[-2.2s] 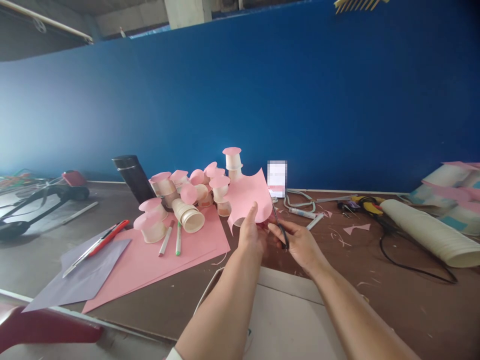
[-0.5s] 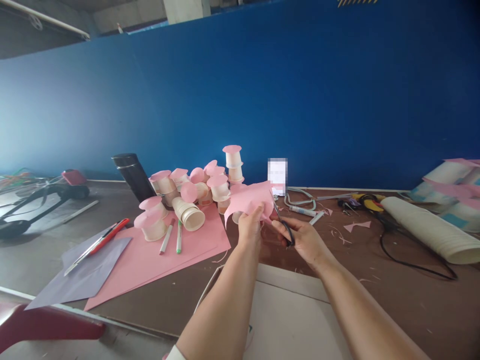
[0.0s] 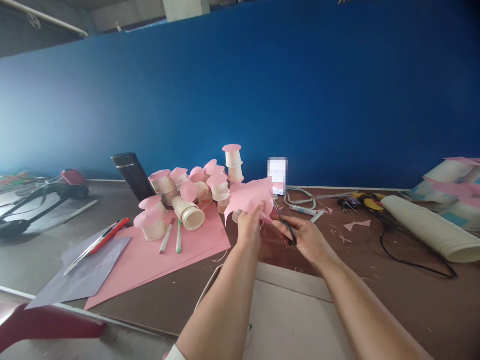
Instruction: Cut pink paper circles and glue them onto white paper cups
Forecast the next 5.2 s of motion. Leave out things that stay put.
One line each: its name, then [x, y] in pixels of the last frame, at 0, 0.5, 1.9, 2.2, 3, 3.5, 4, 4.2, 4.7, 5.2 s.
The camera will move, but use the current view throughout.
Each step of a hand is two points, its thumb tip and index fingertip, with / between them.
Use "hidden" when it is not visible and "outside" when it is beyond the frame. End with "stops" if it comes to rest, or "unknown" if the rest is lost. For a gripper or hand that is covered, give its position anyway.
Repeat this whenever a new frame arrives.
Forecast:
pink paper sheet: [251, 195] [252, 195] [251, 195] [250, 194] [248, 187] [253, 187] [257, 189] stops
left hand: [263, 201]/[257, 206] [260, 199]/[254, 203] [263, 199]/[255, 200] [260, 199]/[254, 198] [257, 198]/[256, 193] [255, 197]/[259, 199] [258, 197]/[262, 200] [257, 198]/[261, 200] [258, 198]/[261, 196] [258, 198]/[257, 196]
right hand: [273, 221]/[269, 220] [275, 223]/[269, 222] [278, 225]/[274, 222] [278, 227]/[273, 221] [269, 231]/[265, 222] [269, 228]/[265, 223] [271, 227]/[266, 221] stops

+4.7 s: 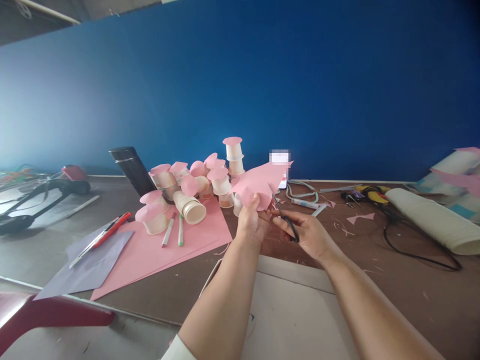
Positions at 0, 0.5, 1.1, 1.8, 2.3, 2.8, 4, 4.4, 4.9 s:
pink paper sheet: [260, 182] [262, 181] [264, 180] [266, 181] [267, 181] [267, 181] [273, 184] stops

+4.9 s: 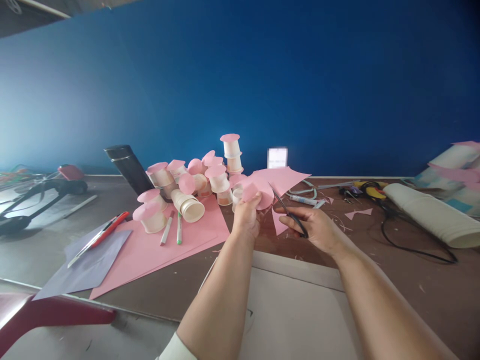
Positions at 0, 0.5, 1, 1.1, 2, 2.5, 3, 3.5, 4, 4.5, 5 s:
black scissors: [290, 214] [289, 213] [291, 213] [291, 213] [291, 213] [289, 214] [284, 215] [279, 217] [281, 215] stops
right hand: [279, 218]/[275, 211] [279, 217]/[273, 210] [280, 217]/[274, 209] [280, 218]/[274, 209] [281, 217]/[274, 209] [277, 217]/[272, 210] [271, 216]/[268, 211] [268, 220]/[264, 213] [271, 219]/[267, 214] stops

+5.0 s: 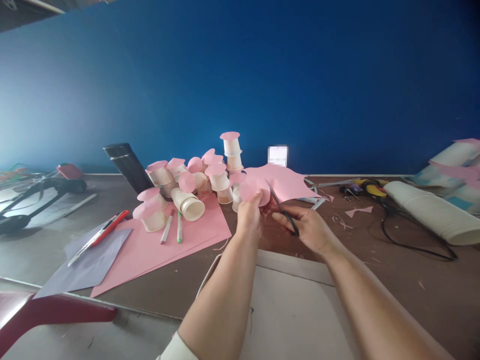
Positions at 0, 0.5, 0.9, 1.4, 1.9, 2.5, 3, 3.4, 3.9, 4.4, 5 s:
pink paper sheet: [277, 182] [278, 182] [278, 183] [278, 184] [278, 185] [278, 184] [260, 184] [269, 183] [282, 183] stops

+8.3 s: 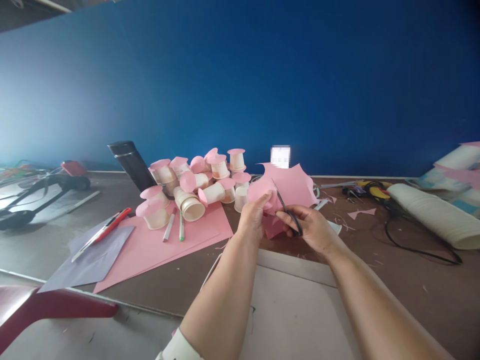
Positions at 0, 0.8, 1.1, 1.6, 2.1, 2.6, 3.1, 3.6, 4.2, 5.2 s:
right hand: [276, 214]/[277, 218] [280, 213]/[281, 219] [279, 212]/[283, 220] [280, 212]/[282, 221] [279, 211]/[279, 219] [279, 211]/[279, 218] [279, 212]/[281, 219] [279, 212]/[281, 220] [280, 212]/[284, 222] [281, 210]/[286, 223]

